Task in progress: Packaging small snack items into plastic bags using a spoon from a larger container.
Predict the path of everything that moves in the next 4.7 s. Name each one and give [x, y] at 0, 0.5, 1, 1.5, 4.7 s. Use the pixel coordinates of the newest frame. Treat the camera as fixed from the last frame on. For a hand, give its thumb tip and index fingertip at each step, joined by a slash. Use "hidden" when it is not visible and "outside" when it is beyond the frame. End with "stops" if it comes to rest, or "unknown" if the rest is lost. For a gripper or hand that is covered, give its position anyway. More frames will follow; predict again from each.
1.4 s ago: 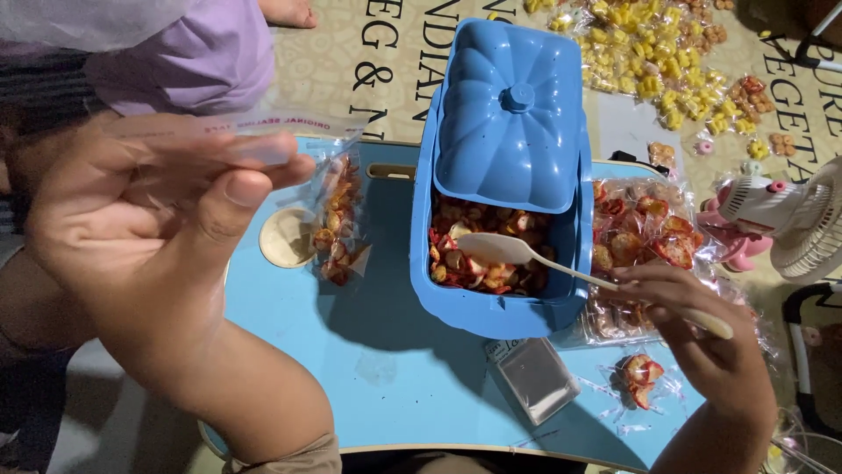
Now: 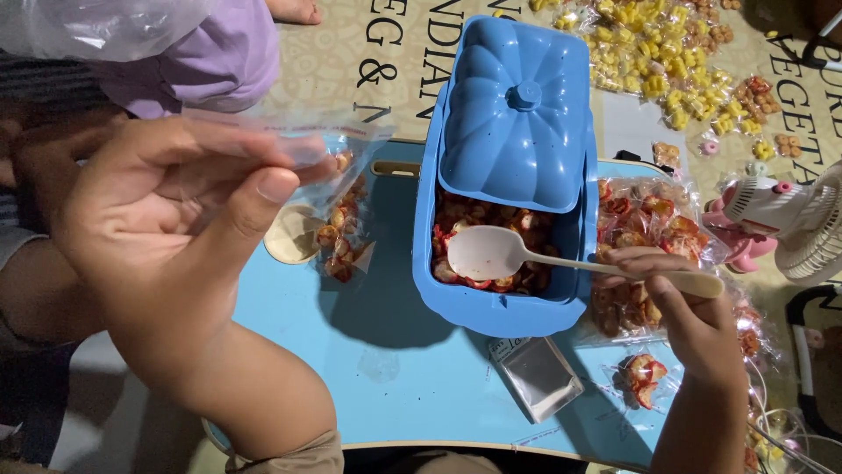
cream plastic spoon: [579, 266] [577, 268] [591, 261] [726, 180] [653, 264]
small clear plastic bag: [289, 142] [299, 155] [328, 150] [501, 198] [474, 145]
left hand: [282, 188]/[243, 142] [291, 184]/[256, 150] [324, 180]/[295, 132] [493, 205]/[497, 153] [451, 191]/[458, 123]
right hand: [652, 284]/[624, 272] [648, 290]/[620, 277] [668, 275]/[643, 254] outside [795, 265]/[765, 250]

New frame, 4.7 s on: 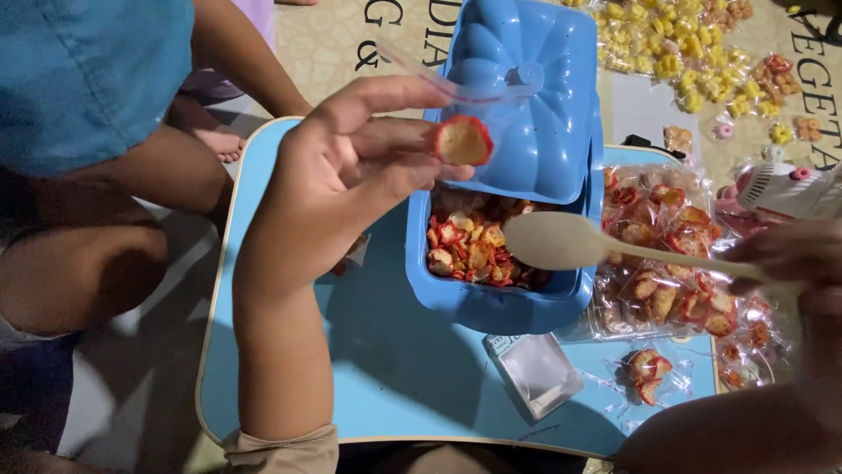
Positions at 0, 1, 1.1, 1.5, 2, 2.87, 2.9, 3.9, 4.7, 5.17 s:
cream plastic spoon: [658, 255] [571, 233] [566, 233] [580, 245] [592, 256] [579, 241] [579, 241] [586, 256] [584, 238] [588, 236]
right hand: [811, 258]/[780, 241] [629, 247]/[612, 227] [629, 250]/[615, 228] [650, 268]/[623, 254] [655, 281]/[629, 270] [648, 252]/[624, 243] [647, 251]/[625, 240] [652, 295]/[614, 278] [654, 249]/[629, 233] [671, 246]/[642, 232]

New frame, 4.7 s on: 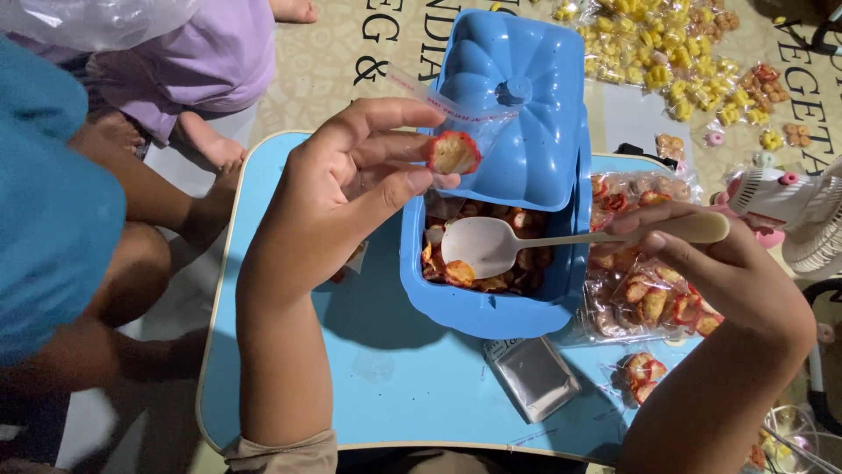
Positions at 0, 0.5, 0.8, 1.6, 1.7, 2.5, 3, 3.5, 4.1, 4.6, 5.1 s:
cream plastic spoon: [579, 240] [583, 238] [645, 226] [758, 164] [751, 170] [629, 280] [586, 282] [597, 266] [578, 265] [590, 257] [597, 251]
small clear plastic bag: [450, 140] [449, 134] [450, 117] [546, 185] [546, 182] [419, 150] [406, 146] [407, 140] stops
left hand: [425, 184]/[432, 120] [422, 180]/[432, 115] [424, 163]/[430, 97] [517, 227]/[533, 154] [518, 229]/[532, 148] [412, 203]/[402, 100] [395, 199]/[384, 97] [398, 193]/[387, 94] [397, 189]/[377, 80] [394, 194]/[378, 90] [399, 197]/[383, 94]
right hand: [647, 249]/[622, 234] [663, 246]/[635, 233] [750, 243]/[708, 226] outside outside [680, 327]/[669, 319] [617, 323]/[592, 300] [626, 312]/[607, 292] [621, 318]/[602, 285] [640, 290]/[615, 275] [664, 274]/[638, 261]

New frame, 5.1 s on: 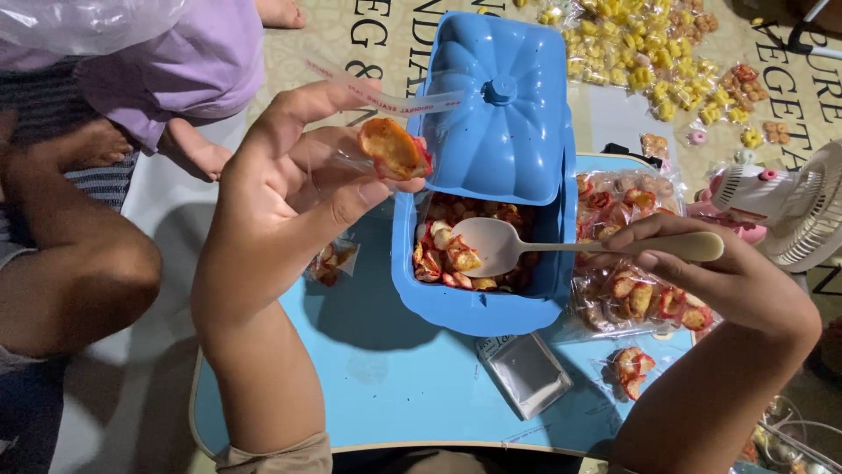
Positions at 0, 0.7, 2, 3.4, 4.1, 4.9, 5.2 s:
cream plastic spoon: [579, 246] [672, 211] [723, 179] [742, 149] [748, 140] [685, 234] [710, 243]
small clear plastic bag: [389, 137] [426, 136] [493, 204] [494, 190] [472, 165] [471, 191] [459, 193]
left hand: [379, 195]/[359, 94] [414, 197]/[408, 94] [475, 247]/[490, 160] [478, 246]/[498, 153] [469, 220]/[466, 125] [460, 211]/[482, 144] [434, 207]/[445, 150]
right hand: [643, 266]/[618, 255] [764, 239]/[732, 224] outside/[820, 214] outside outside [752, 282]/[740, 252] [778, 291]/[754, 261]

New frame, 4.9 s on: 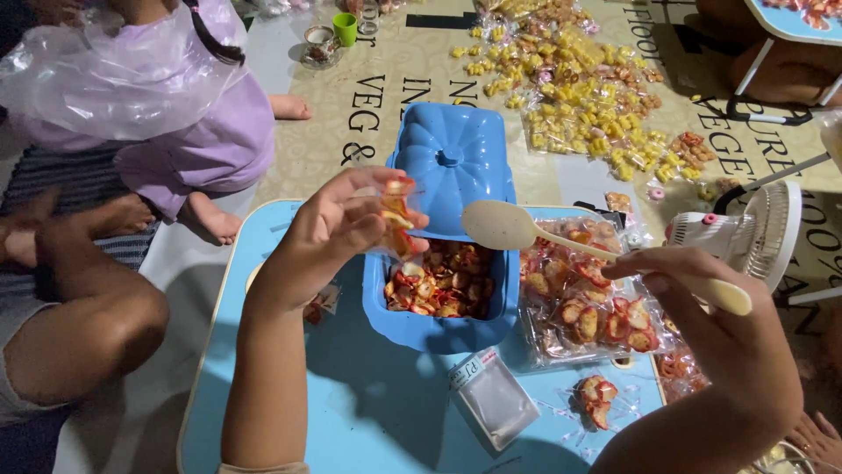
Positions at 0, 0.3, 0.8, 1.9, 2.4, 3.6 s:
cream plastic spoon: [592, 252] [608, 255] [632, 254] [620, 252] [627, 252] [608, 211]
small clear plastic bag: [395, 217] [382, 218] [265, 239] [221, 303] [221, 311] [299, 304]
left hand: [381, 230]/[405, 184] [358, 225]/[374, 189] [242, 250]/[235, 240] [219, 317]/[212, 312] [232, 324]/[224, 314] [309, 318]/[299, 297]
right hand: [650, 287]/[635, 262] [667, 292]/[643, 267] [693, 288]/[671, 263] [684, 282]/[663, 258] [689, 282]/[670, 255] [670, 230]/[645, 240]

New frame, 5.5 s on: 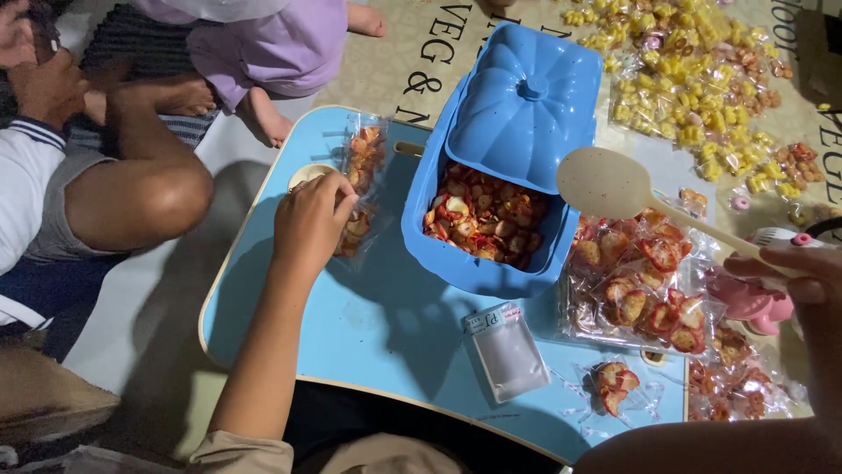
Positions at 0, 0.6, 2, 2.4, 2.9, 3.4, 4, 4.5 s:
cream plastic spoon: hidden [689, 219] [685, 248] [684, 247] [691, 248] [688, 249] [688, 254] [569, 250]
small clear plastic bag: [349, 232] [333, 235] [373, 252] stops
pack of empty plastic bags: [507, 352] [507, 352] [507, 352] [507, 352] [510, 370] [493, 364] [468, 362] [415, 251]
left hand: [353, 198]/[345, 199] [326, 204]/[318, 204] [476, 350]/[470, 327] [483, 351]/[474, 322] [479, 345]/[471, 336] [469, 339]/[462, 322] [435, 349]/[449, 334] [376, 269]/[388, 234]

